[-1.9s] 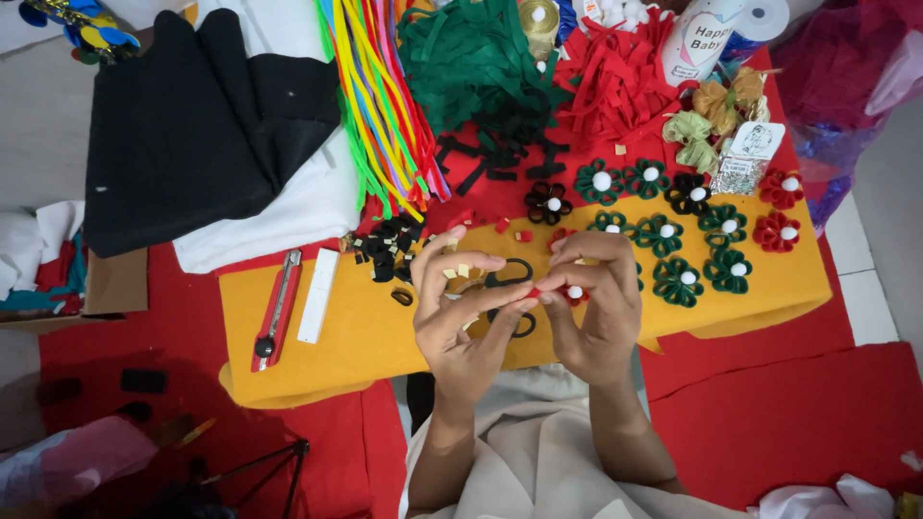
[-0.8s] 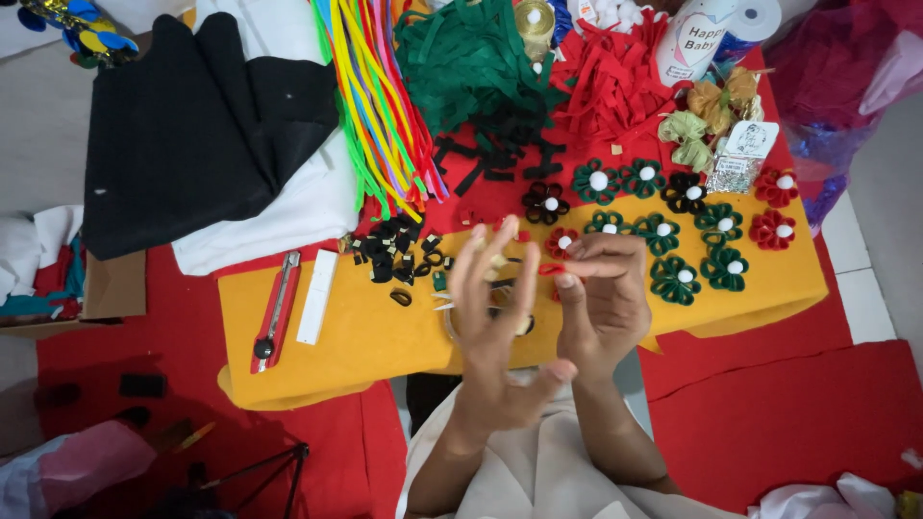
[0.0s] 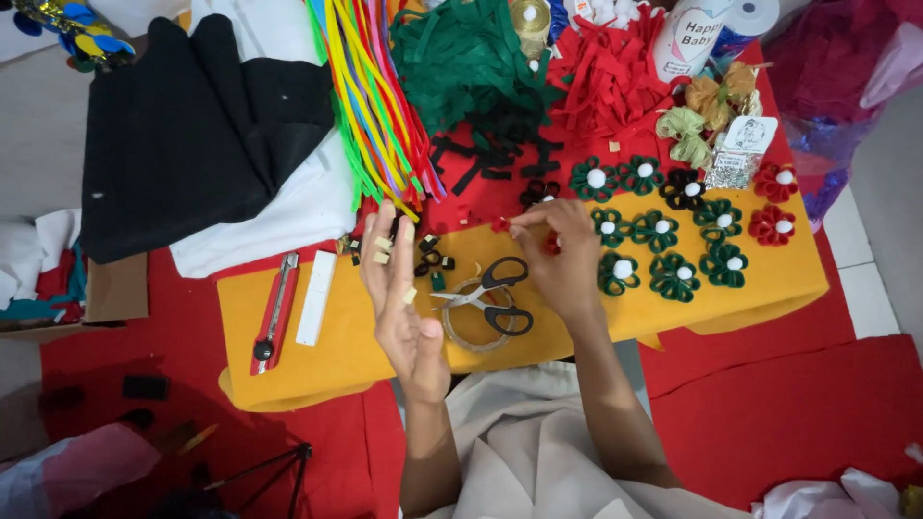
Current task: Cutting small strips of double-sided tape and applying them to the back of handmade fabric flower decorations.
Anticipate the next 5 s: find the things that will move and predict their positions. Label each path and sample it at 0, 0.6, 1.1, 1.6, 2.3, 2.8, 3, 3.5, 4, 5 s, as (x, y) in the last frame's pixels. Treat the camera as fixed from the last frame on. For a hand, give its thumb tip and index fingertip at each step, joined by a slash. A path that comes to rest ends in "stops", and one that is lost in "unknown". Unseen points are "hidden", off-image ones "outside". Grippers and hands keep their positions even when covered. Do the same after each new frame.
black-handled scissors: (483, 297) (483, 297) (483, 297) (483, 297) (483, 297) (492, 303) (534, 296) (491, 303) (491, 297) (601, 64)
red felt strip: hidden hidden hidden (626, 124) (491, 240) (474, 228) (466, 233) (476, 247) (462, 250) (459, 240)
left hand: (432, 328)/(403, 221) (422, 299)/(400, 221) (423, 292)/(412, 228) (458, 272)/(419, 221) (457, 245)/(369, 222) (443, 244)/(363, 235) (432, 249)/(362, 244) (446, 258)/(374, 251) (445, 254)/(379, 249) (442, 246)/(387, 241)
right hand: (514, 228)/(515, 225) (563, 195)/(555, 190) (608, 98)/(598, 78) (623, 104)/(616, 99) (522, 283)/(517, 282) (511, 335)/(510, 282) (513, 329)/(534, 284) (476, 347)/(486, 306) (468, 325)/(489, 313) (595, 101)/(624, 64)

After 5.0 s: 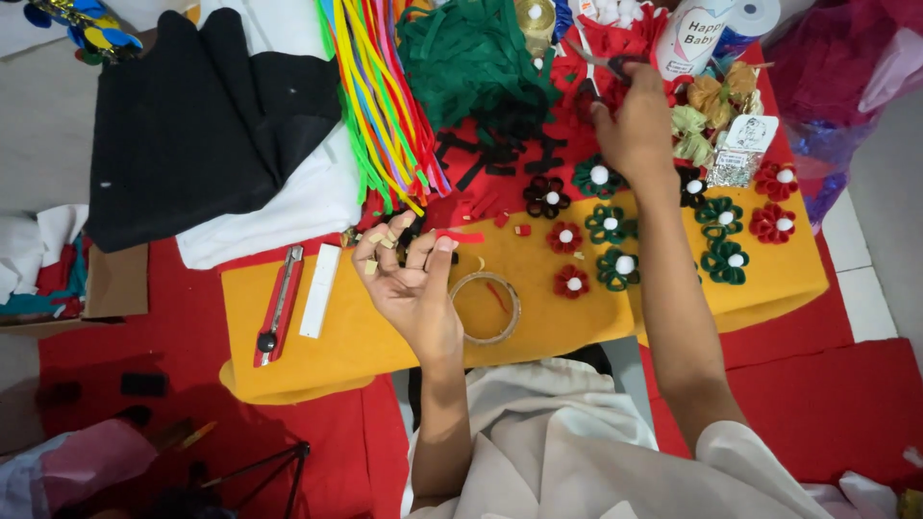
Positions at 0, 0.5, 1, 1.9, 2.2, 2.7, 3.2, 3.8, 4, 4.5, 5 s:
red felt strip: (461, 236) (465, 241) (496, 240) hidden hidden hidden hidden hidden hidden hidden hidden
short red felt piece: hidden hidden (540, 191) (523, 227) (517, 238) (510, 248) (508, 253) (513, 256) (513, 257) (507, 264) (508, 267)
left hand: (445, 242)/(390, 236) (450, 245)/(386, 236) (478, 252)/(439, 223) (512, 256)/(455, 214) (523, 260)/(447, 215) (524, 265)/(445, 218) (517, 259)/(455, 229) (521, 262)/(479, 220) (521, 262)/(480, 223) (515, 269)/(467, 230) (517, 277)/(470, 238)
right hand: (596, 102)/(625, 66) (496, 203)/(491, 195) (548, 203)/(553, 189) (531, 246)/(543, 230) (526, 249)/(525, 239) (518, 251)/(528, 233) (533, 239)/(532, 235) (511, 250)/(508, 245) (514, 250)/(509, 253) (548, 267)/(545, 269) (531, 266)/(530, 268)

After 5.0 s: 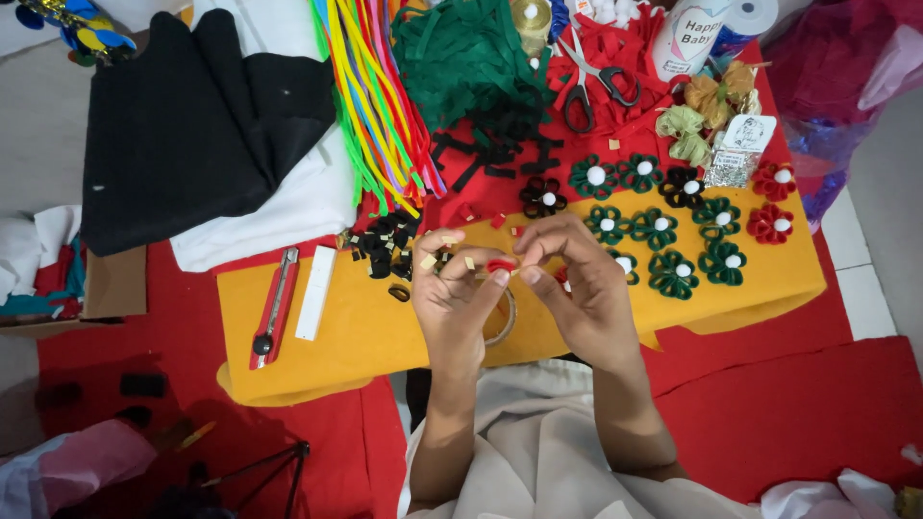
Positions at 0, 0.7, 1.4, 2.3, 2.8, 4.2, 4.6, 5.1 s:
short red felt piece: (500, 265) (498, 264) (509, 272) (512, 275) (536, 257) (480, 247) stops
left hand: (511, 275)/(463, 236) (511, 270)/(457, 251) (517, 273)/(460, 243) (514, 279)/(450, 262) (508, 287)/(470, 256) (432, 272)/(401, 220) (429, 280)/(398, 224) (443, 281)/(387, 235)
right hand: (524, 264)/(523, 266) (514, 259)/(533, 230) (526, 261)/(527, 262) (540, 274)/(540, 267) (549, 254)/(550, 253) (473, 265)/(482, 262) (502, 245)/(491, 224) (500, 243)/(504, 234)

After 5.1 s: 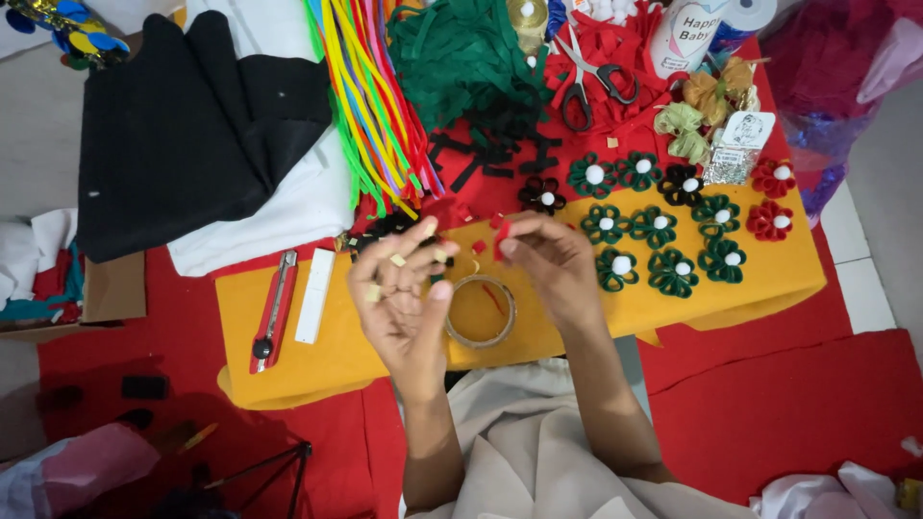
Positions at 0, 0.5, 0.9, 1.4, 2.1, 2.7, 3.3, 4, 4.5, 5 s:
red felt strip: (500, 238) (521, 255) hidden hidden hidden hidden hidden hidden hidden hidden
long red felt strip: hidden hidden hidden hidden (598, 43) (556, 178) (514, 263) (497, 269) (493, 275) (472, 263)
left hand: (445, 285)/(389, 239) (502, 266)/(500, 266) (478, 263)/(467, 235) (477, 259)/(462, 224) (482, 262)/(471, 230) (518, 257)/(512, 216) (528, 288)/(510, 246) (499, 257)/(503, 241) (493, 265)/(492, 262) (467, 256)/(467, 249)
right hand: (502, 245)/(505, 236) (523, 253)/(528, 244) (603, 111)/(622, 124) (580, 55)/(587, 60) (614, 26)/(599, 30) (592, 183)/(599, 164) (515, 277)/(523, 273) (492, 298)/(499, 272) (496, 292)/(506, 290) (522, 238)/(543, 223)

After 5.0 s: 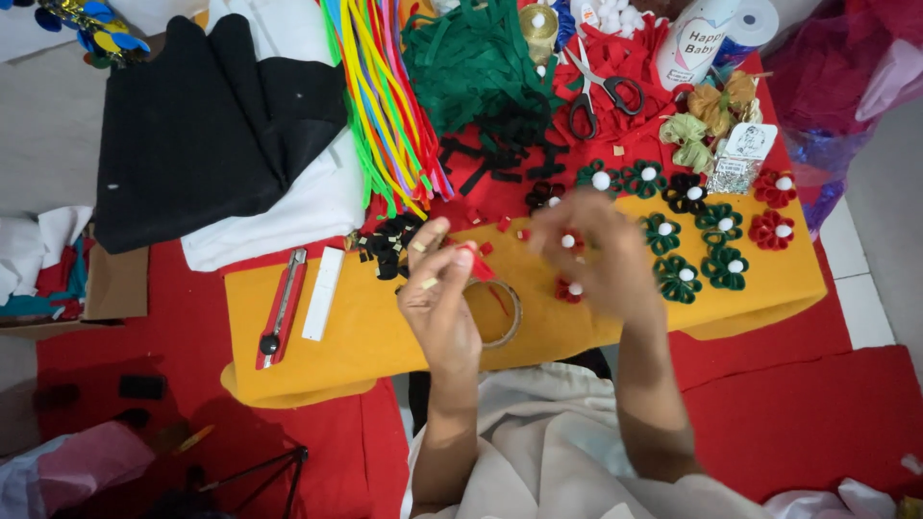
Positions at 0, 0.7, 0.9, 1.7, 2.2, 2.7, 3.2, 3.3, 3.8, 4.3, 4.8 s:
black-handled scissors: (593, 82) (599, 96) (608, 99) (522, 301) (507, 299) (463, 311) (617, 81) (652, 62) (497, 332) (514, 321) (527, 326)
long red felt strip: (477, 262) (466, 251) (468, 250) (469, 237) (368, 252) (354, 265) (365, 253) (384, 247) (437, 233) (468, 250) (480, 258)
left hand: (473, 256)/(472, 248) (447, 248)/(457, 238) (450, 248)/(451, 234) (444, 231)/(460, 216) (346, 257)/(355, 236) (330, 267)/(336, 250) (349, 255)/(351, 238) (365, 248)/(373, 235) (416, 230)/(433, 214) (446, 240)/(462, 227) (457, 247)/(472, 240)
right hand: (527, 239)/(547, 224) (596, 123)/(631, 105) (598, 138)/(643, 92) (546, 347)/(498, 331) (498, 331)/(503, 289) (481, 336)/(486, 300) (622, 94)/(624, 93) (620, 79)/(665, 63) (510, 379)/(483, 366) (526, 372)/(491, 348) (550, 378)/(506, 361)

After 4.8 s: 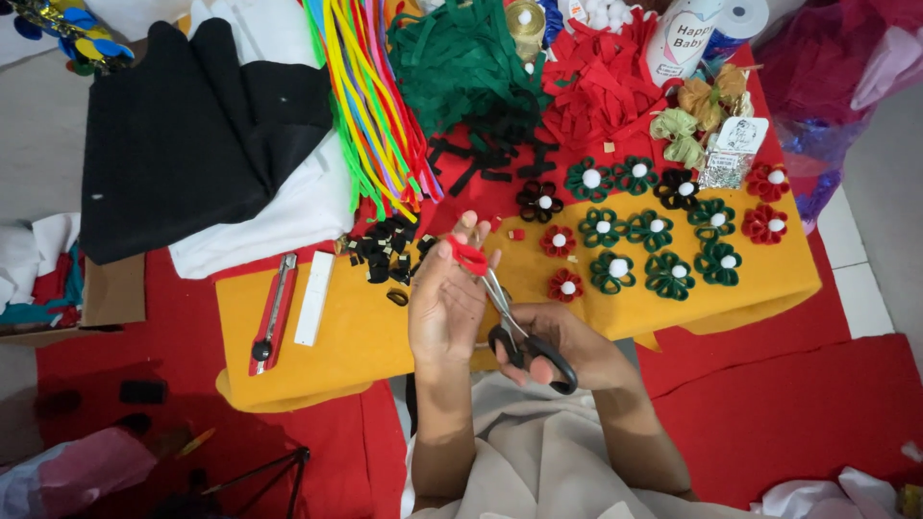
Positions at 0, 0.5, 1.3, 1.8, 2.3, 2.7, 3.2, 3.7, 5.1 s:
black-handled scissors: (512, 326) (518, 330) (600, 180) (576, 89) stops
long red felt strip: (469, 257) (477, 267) (463, 254) (475, 238) (469, 239) (499, 203) (493, 199) (482, 194) (484, 186)
left hand: (445, 247)/(460, 239) (456, 251)/(460, 244) (442, 243)/(451, 234) (458, 234)/(465, 221) (463, 235)/(465, 222) (431, 236)/(421, 210) (418, 237)/(413, 206) (417, 238)/(415, 209) (457, 237)/(431, 196)
right hand: (537, 378)/(496, 360) (559, 378)/(498, 370) (571, 206)/(605, 166) (545, 147)/(568, 127) (472, 263)/(479, 248) (514, 198)/(511, 193) (504, 200)/(503, 195) (496, 195)/(500, 187) (517, 214)/(518, 173)

